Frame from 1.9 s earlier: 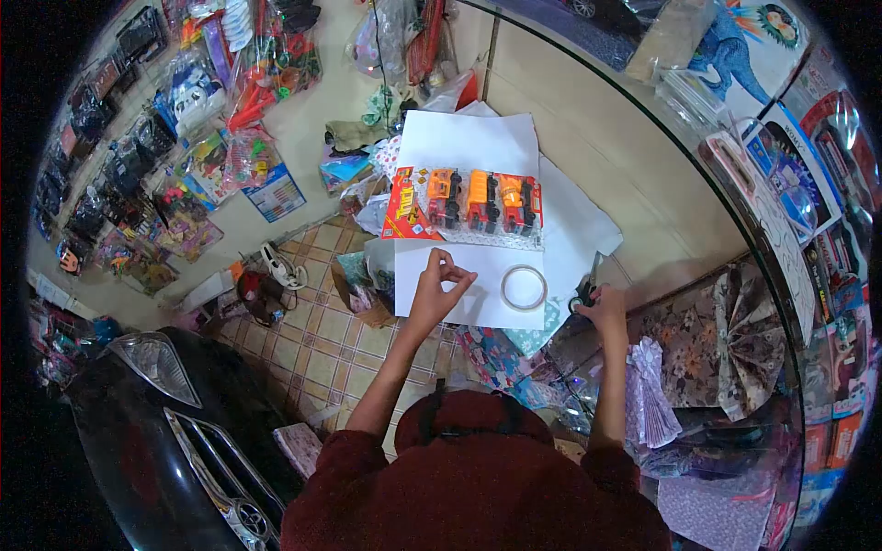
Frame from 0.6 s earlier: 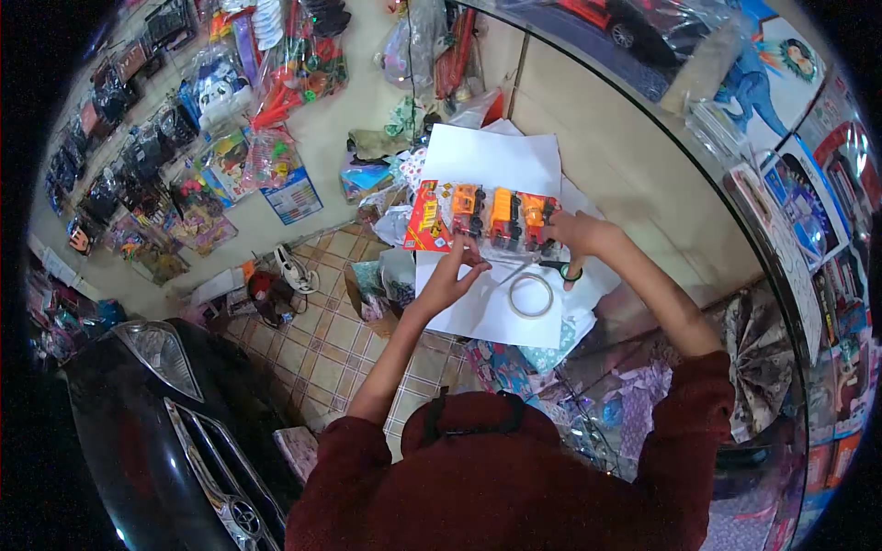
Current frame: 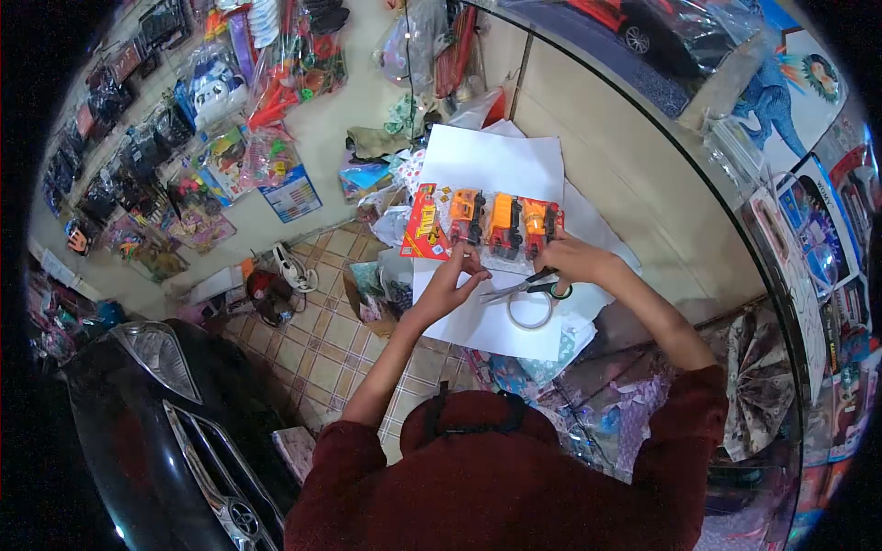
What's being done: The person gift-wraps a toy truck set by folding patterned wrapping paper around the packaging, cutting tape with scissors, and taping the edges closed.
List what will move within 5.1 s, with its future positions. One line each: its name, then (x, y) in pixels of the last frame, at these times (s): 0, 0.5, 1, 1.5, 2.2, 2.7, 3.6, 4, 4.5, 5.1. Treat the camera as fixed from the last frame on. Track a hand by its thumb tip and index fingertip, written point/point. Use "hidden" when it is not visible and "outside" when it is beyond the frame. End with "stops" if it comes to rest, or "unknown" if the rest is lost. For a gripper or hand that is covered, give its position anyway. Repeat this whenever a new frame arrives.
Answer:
green-and-black scissors: (531, 285) (535, 280) (529, 281) (530, 280) (620, 306) (611, 312) stops
roll of clear tape: (531, 306) (531, 306) (531, 306) (521, 305) (592, 287) stops
left hand: (483, 275)/(474, 262) (468, 276)/(451, 262) (462, 299)/(448, 293) (497, 313)/(464, 293) (521, 322)/(502, 300) (459, 332)/(461, 336) (440, 377)/(436, 373) (445, 372)/(443, 367) (452, 363)/(451, 359) (442, 355)/(440, 350)
right hand: (558, 290)/(552, 277) (560, 304)/(553, 274) (546, 306)/(548, 286) (546, 304)/(544, 279) (612, 326)/(634, 317) (518, 340)/(509, 326) (485, 379)/(490, 374) (486, 377)/(490, 375) (493, 368)/(493, 360) (491, 362)/(491, 354)

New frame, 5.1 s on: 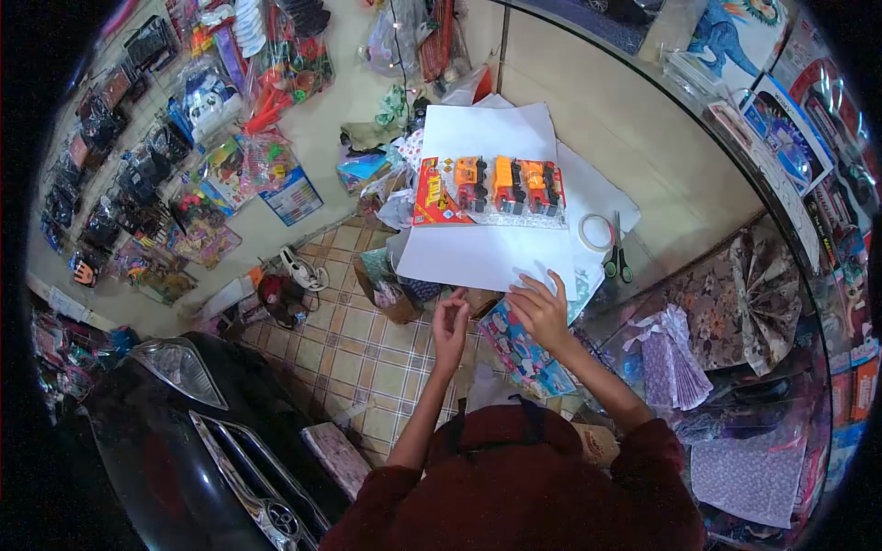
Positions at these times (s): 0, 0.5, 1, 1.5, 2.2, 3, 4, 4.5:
left hand: (467, 307)/(464, 303) (464, 266)/(460, 260) (465, 239)/(462, 232) (464, 239)/(461, 233) (458, 242)/(455, 238) (461, 228)/(450, 196) (464, 224)/(463, 200) (462, 232)/(464, 217)
right hand: (514, 307)/(512, 300) (517, 266)/(519, 262) (517, 249)/(521, 248) (516, 240)/(520, 238) (508, 235)/(513, 233) (508, 227)/(514, 220) (516, 229)/(522, 223) (514, 229)/(520, 226)

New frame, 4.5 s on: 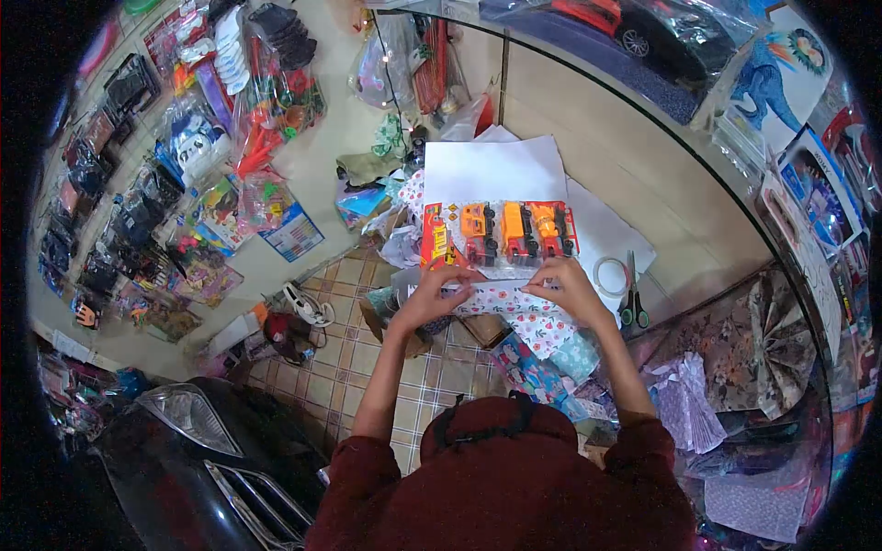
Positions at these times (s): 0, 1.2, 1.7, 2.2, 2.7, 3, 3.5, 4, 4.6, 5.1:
floral wrapping paper sheet with white back: (502, 281) (508, 275) (495, 188) (485, 182) (493, 233) (499, 245) (503, 242) (499, 240) (495, 238) (493, 236)
left hand: (473, 297)/(475, 279) (491, 294)/(484, 287) (488, 257)/(485, 252) (485, 254)/(479, 250) (491, 273)/(487, 262) (491, 257)/(486, 243) (490, 225)/(485, 217) (496, 226)/(488, 196) (494, 244)/(495, 213) (435, 184)/(429, 174)
right hand: (529, 293)/(535, 288) (532, 302)/(536, 282) (488, 182)/(487, 164) (490, 155)/(491, 143) (504, 242)/(500, 232) (512, 230)/(502, 237) (517, 238)/(523, 221) (514, 229)/(520, 219) stops

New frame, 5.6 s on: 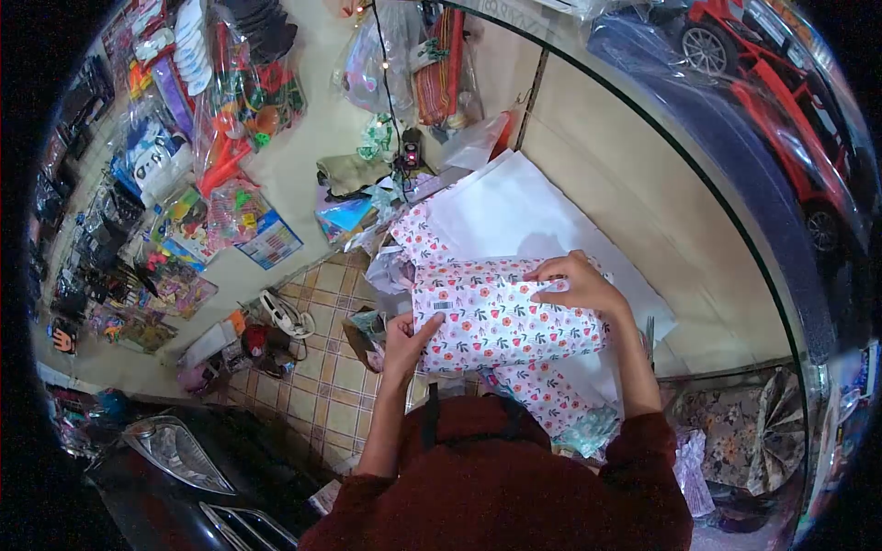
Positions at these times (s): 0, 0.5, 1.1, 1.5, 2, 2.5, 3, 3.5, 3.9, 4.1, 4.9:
floral wrapping paper sheet with white back: (510, 313) (511, 312) (509, 315) (512, 318) (511, 317) (510, 316) (507, 315) (508, 314) (515, 311) (512, 307) (497, 281)
left hand: (439, 319)/(441, 319) (429, 309)/(434, 330) (424, 300)/(413, 311) (514, 306)/(510, 248) (511, 296)/(511, 233) (507, 291)/(509, 244) (504, 286)/(504, 245) (486, 279)/(476, 238) (509, 294)/(516, 265) (519, 317)/(519, 277) (438, 315)/(432, 326)
right hand: (538, 300)/(547, 291) (534, 294)/(541, 285) (531, 291)/(536, 288) (533, 290)/(534, 285) (531, 292)/(533, 282) (531, 289)/(534, 281) (522, 285)/(536, 281) (534, 280)/(557, 261) (541, 275)/(541, 255) (519, 303)/(522, 265) (514, 266)/(476, 259)

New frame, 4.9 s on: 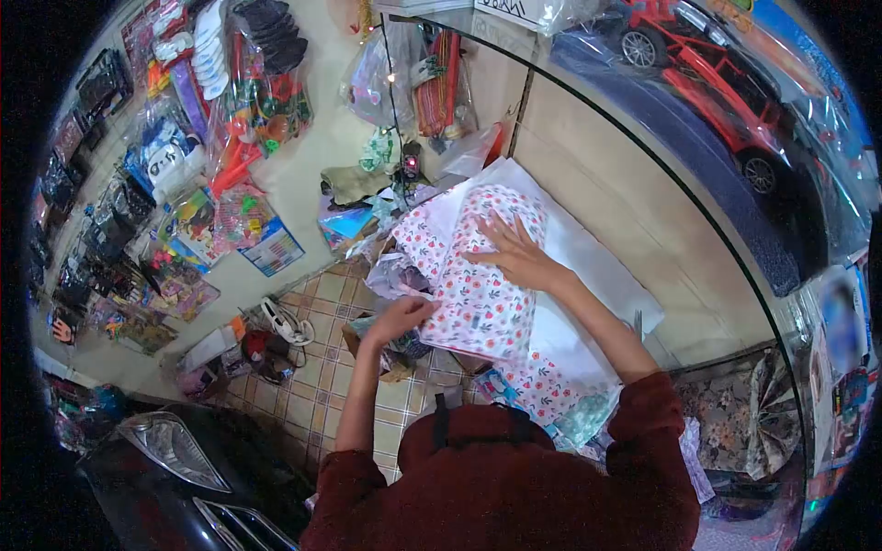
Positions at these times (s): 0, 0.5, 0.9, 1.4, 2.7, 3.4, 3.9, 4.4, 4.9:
floral wrapping paper sheet with white back: (489, 273) (494, 278) (499, 289) (499, 292) (494, 291) (497, 287) (499, 284) stops
left hand: (435, 305)/(429, 317) (445, 334)/(458, 334) (457, 351)/(468, 348) (479, 360)/(485, 354) (464, 353)/(458, 338) (496, 356)/(484, 340) (499, 355)/(485, 334) (503, 355)/(487, 334) (512, 354)/(508, 346)
right hand: (505, 258)/(470, 252) (522, 372)/(518, 332) (525, 368)/(515, 359) (526, 369)/(517, 362) (538, 358)/(533, 357) (543, 356)/(536, 353) (557, 355)/(544, 353) (565, 346)/(570, 326) (534, 363)/(528, 352)

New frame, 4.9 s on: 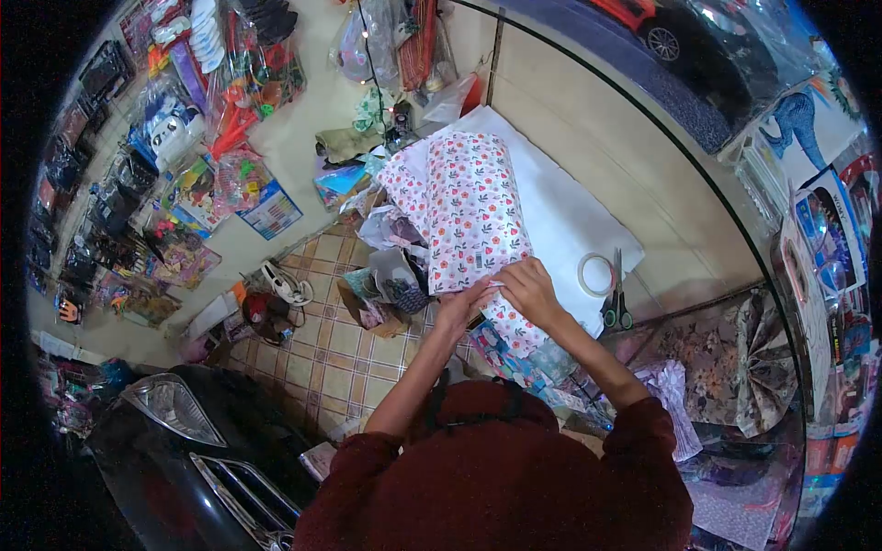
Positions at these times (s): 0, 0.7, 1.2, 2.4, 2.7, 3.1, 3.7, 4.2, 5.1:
roll of clear tape: (597, 274) (597, 274) (597, 274) (597, 274) (599, 274) (584, 274) (574, 257) (580, 255) (554, 281)
left hand: (485, 283)/(483, 277) (446, 287)/(451, 286) (435, 291)/(446, 287) (483, 298)/(484, 269) (523, 320)/(532, 300) (539, 320)/(542, 300) (583, 316)/(590, 292) (576, 299)/(582, 287) (506, 299)/(514, 299)
right hand: (505, 289)/(497, 276) (502, 289)/(502, 286) (503, 288)/(506, 288) (521, 285)/(515, 275) (593, 291)/(601, 277) (591, 274)/(588, 270) (586, 241)/(582, 246) (611, 227)/(615, 245) (583, 260)/(583, 270)

